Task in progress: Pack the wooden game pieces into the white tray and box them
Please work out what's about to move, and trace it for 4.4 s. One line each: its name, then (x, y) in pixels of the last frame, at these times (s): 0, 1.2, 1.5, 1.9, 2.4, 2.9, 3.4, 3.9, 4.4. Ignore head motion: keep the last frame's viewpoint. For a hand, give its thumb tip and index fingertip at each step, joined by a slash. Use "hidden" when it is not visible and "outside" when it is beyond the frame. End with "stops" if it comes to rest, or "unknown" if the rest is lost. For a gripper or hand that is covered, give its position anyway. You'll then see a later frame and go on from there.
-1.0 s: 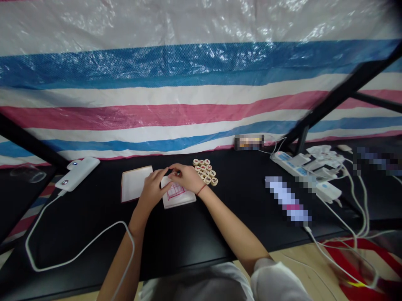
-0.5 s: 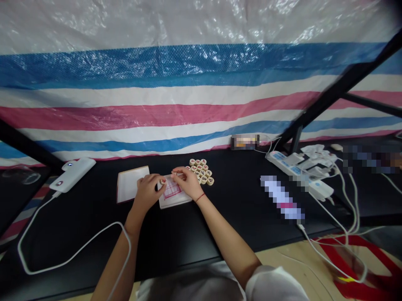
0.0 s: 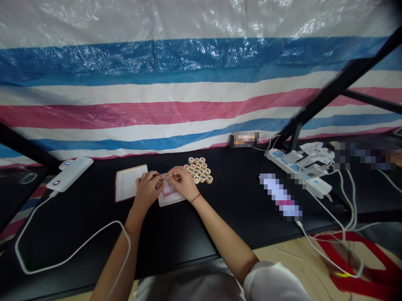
round wooden game piece: (160, 182) (166, 179) (165, 181) (165, 182) (166, 180) (167, 177) (163, 177) hidden hidden
round wooden game piece: hidden hidden hidden (183, 160) (177, 178) (177, 175) (178, 175) (173, 181) (169, 182)
left hand: (162, 182)/(162, 182) (164, 182)/(167, 177) (163, 183)/(166, 180) (162, 184)/(166, 181) (173, 184)/(174, 175) (169, 180)/(168, 173) (166, 179)/(165, 173) (170, 186)/(170, 174) (167, 186)/(171, 175)
right hand: (170, 178)/(168, 174) (186, 160)/(184, 155) (189, 162)/(189, 158) (183, 162)/(182, 155) (172, 181)/(173, 173) (175, 180)/(175, 173) (177, 179)/(177, 174) (173, 183)/(171, 178) (173, 183)/(170, 182)

